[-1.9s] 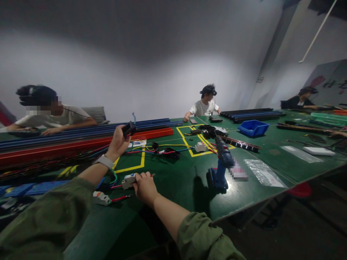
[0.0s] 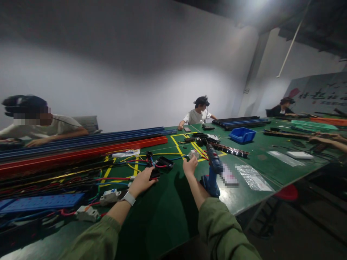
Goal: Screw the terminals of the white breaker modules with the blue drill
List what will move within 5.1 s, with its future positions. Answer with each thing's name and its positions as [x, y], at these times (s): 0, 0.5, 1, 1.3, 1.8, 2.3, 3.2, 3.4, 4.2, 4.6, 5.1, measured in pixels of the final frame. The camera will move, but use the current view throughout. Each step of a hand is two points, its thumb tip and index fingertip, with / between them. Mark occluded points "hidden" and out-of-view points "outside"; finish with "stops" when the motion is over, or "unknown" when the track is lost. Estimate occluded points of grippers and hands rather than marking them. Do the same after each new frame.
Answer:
white breaker module: [193, 155] [193, 154] [180, 159] [166, 174] [164, 174] [163, 176] [163, 175] [163, 176] [162, 177] [162, 175] [163, 174]
left hand: [157, 180]/[156, 167] [156, 177]/[158, 171] [154, 175]/[156, 174] [153, 176]/[156, 176] [154, 178]/[156, 177] [154, 180]/[157, 179] [155, 178]/[157, 180] [155, 179]/[157, 181] [154, 179]/[156, 182] [153, 177]/[156, 180] [156, 174]/[156, 175]
right hand: [187, 159]/[193, 154] [190, 156]/[200, 152] [180, 156]/[179, 156] [165, 175]/[167, 171] [163, 178]/[164, 173] [163, 179]/[162, 173] [162, 178]/[163, 174] [162, 180]/[162, 175] [161, 182]/[162, 177] [162, 180]/[163, 175] [163, 178]/[164, 174]

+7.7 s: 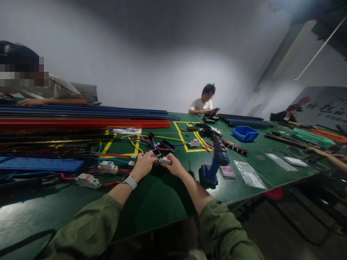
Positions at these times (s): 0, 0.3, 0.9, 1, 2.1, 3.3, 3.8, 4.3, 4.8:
blue cordless drill: [215, 163] [215, 163] [215, 163] [215, 163] [207, 173] [180, 180] stops
white breaker module: [165, 160] [166, 159] [165, 161] [165, 161] [165, 157] [159, 156] stops
left hand: [155, 160]/[157, 162] [154, 159]/[158, 159] [162, 162]/[163, 158] [162, 161]/[162, 159] [161, 157]/[160, 157] stops
right hand: [163, 165]/[165, 161] [163, 163]/[165, 159] [165, 164]/[164, 161] [167, 166]/[164, 160] [200, 162]/[199, 162] [171, 176]/[170, 173] stops

